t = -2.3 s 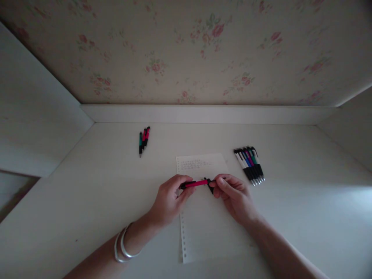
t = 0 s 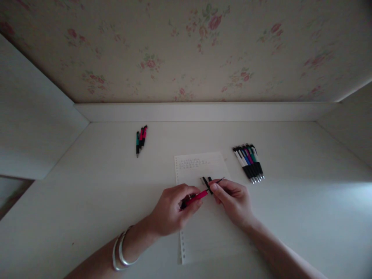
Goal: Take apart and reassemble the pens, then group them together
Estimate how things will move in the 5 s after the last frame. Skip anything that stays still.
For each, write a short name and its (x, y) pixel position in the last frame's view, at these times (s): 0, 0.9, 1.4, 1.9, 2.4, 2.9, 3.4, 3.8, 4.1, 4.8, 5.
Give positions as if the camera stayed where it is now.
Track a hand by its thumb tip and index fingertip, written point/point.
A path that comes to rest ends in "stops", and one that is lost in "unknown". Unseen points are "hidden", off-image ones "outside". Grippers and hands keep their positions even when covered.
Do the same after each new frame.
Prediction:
pink pen barrel: (194, 199) (191, 206) (186, 208) (186, 209) (186, 211) (187, 212) (187, 213) (187, 213) (185, 211) stops
thin ink refill: (215, 184) (203, 190) (195, 184) (197, 184) (200, 186) (203, 190) (201, 192) (202, 187) (198, 184) stops
left hand: (199, 202)/(201, 197) (200, 194)/(201, 208) (194, 188)/(193, 201) (195, 189)/(195, 201) (197, 190)/(197, 202) (200, 194)/(204, 203) (200, 193)/(204, 202) (200, 191)/(201, 205) (197, 188)/(197, 200) stops
right hand: (210, 184)/(212, 198) (205, 194)/(198, 197) (204, 183)/(199, 179) (210, 180)/(206, 181) (215, 177)/(216, 174) (214, 177)/(213, 175) (206, 188)/(206, 176) (220, 175)/(216, 176) (213, 178)/(210, 179) (210, 185)/(208, 175) (211, 183)/(206, 178)

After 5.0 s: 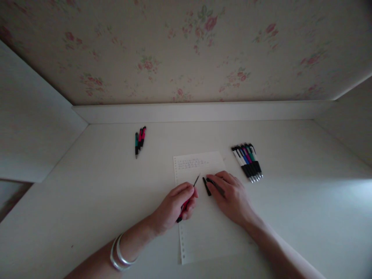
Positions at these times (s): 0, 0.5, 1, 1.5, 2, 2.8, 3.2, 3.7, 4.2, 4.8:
pink pen barrel: (184, 208) (184, 209) (181, 203) (176, 199) (176, 201) (179, 207) (182, 207) hidden hidden (185, 196)
thin ink refill: (196, 182) (196, 183) (191, 178) (184, 175) (181, 177) (188, 178) (193, 179) (193, 182) hidden hidden
narrow black pen tube: (207, 187) (207, 187) (198, 189) (190, 190) (193, 184) (199, 173) (198, 171) (198, 175) (197, 178) (191, 185)
black rubber pen grip: (213, 184) (212, 185) hidden hidden hidden (207, 189) stops
left hand: (195, 188)/(195, 198) (196, 188)/(196, 198) (190, 184)/(190, 196) (184, 180)/(183, 195) (177, 176)/(182, 203) (187, 180)/(188, 196) (192, 182)/(190, 196) (194, 184)/(190, 198) (195, 184)/(193, 198) (196, 196)/(194, 196)
right hand: (210, 183)/(205, 178) (209, 184)/(204, 179) (202, 189)/(197, 184) (190, 194)/(189, 198) (189, 192)/(187, 193) (206, 169)/(205, 167) (206, 167)/(205, 165) (204, 171)/(203, 164) (201, 174)/(204, 161) (195, 182)/(193, 176)

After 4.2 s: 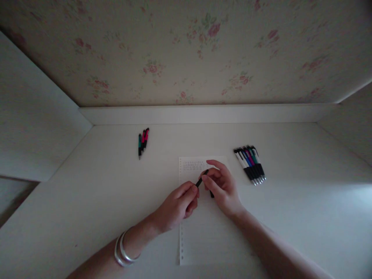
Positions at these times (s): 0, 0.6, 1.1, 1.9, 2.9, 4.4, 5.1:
narrow black pen tube: (202, 179) (196, 185) (198, 183) stops
left hand: (198, 186)/(195, 200) (199, 198)/(197, 198) (202, 194)/(201, 192) (199, 190)/(199, 191) (198, 187)/(200, 193) (201, 194)/(201, 194) (199, 190)/(199, 193)
right hand: (204, 176)/(207, 163) (198, 183)/(196, 177) (201, 180)/(199, 174) (200, 179)/(197, 169) (199, 180)/(197, 186) (199, 186)/(202, 184) (200, 182)/(193, 180)

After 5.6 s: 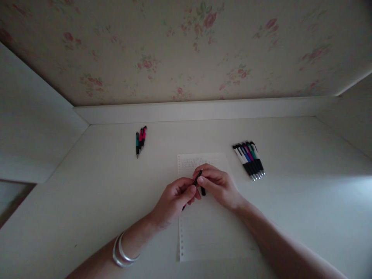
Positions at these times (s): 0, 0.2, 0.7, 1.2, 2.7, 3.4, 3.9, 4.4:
narrow black pen tube: (198, 178) (198, 178) (200, 180) (199, 179) (200, 178) (200, 179) (198, 180) (192, 173)
left hand: (197, 186)/(198, 192) (197, 186)/(199, 194) (198, 189)/(200, 194) (197, 187)/(199, 195) (198, 187)/(199, 191) (199, 188)/(200, 192) (197, 185)/(198, 191) (190, 178)/(195, 186)
right hand: (198, 179)/(197, 189) (198, 179)/(192, 180) (198, 183)/(195, 180) (197, 181)/(192, 182) (198, 180)/(200, 186) (196, 182)/(202, 188) (201, 174)/(199, 184) (228, 158)/(221, 162)

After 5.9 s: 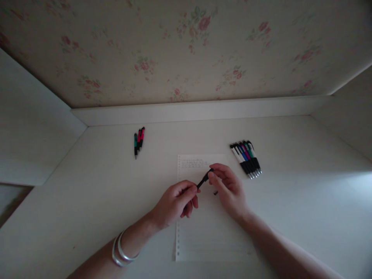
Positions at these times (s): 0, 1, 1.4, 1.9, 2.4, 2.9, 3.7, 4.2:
black rubber pen grip: (207, 176) (199, 183) (196, 181) (195, 182) (203, 188) (206, 190) stops
silver pen tip cone: (216, 193) (216, 193) (216, 193) (212, 193) (218, 177) (214, 185) (214, 187) (213, 190)
left hand: (198, 186)/(199, 195) (196, 185)/(200, 181) (192, 182)/(195, 191) (192, 181)/(196, 191) (199, 188)/(197, 203) (201, 191)/(198, 205) (202, 192)/(197, 209) (202, 193)/(198, 210)
right hand: (210, 174)/(210, 168) (204, 187)/(197, 186) (210, 174)/(207, 180) (215, 194)/(213, 196) (218, 179)/(217, 177) (214, 187)/(213, 185) (212, 188)/(206, 184) (210, 186)/(214, 194)

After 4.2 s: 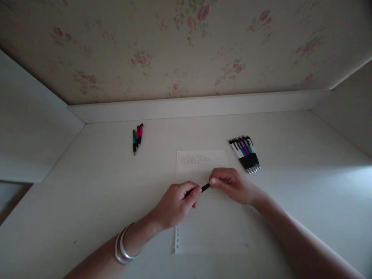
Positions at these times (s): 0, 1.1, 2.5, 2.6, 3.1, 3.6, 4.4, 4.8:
pink pen barrel: (188, 195) (188, 193) (202, 186) (201, 186) (207, 187) (210, 190) (220, 184) (238, 165)
black rubber pen grip: (205, 188) (204, 185) (211, 176) (211, 176) (214, 174) (217, 172) (218, 165) (216, 164)
silver pen tip cone: (211, 184) (210, 181) (217, 168) (218, 168) (220, 165) (221, 161) (216, 158) (205, 163)
left hand: (201, 188)/(197, 205) (201, 187)/(198, 202) (200, 184)/(203, 199) (200, 184)/(202, 197) (207, 195)/(209, 196) (215, 219)/(220, 210) (211, 226)/(217, 198) (207, 220)/(216, 206)
right hand: (209, 181)/(213, 189) (211, 183)/(208, 187) (218, 167)/(206, 169) (218, 169)/(207, 169) (220, 164)/(214, 169) (218, 164)/(210, 160) (213, 166)/(215, 161) (208, 157)/(209, 163)

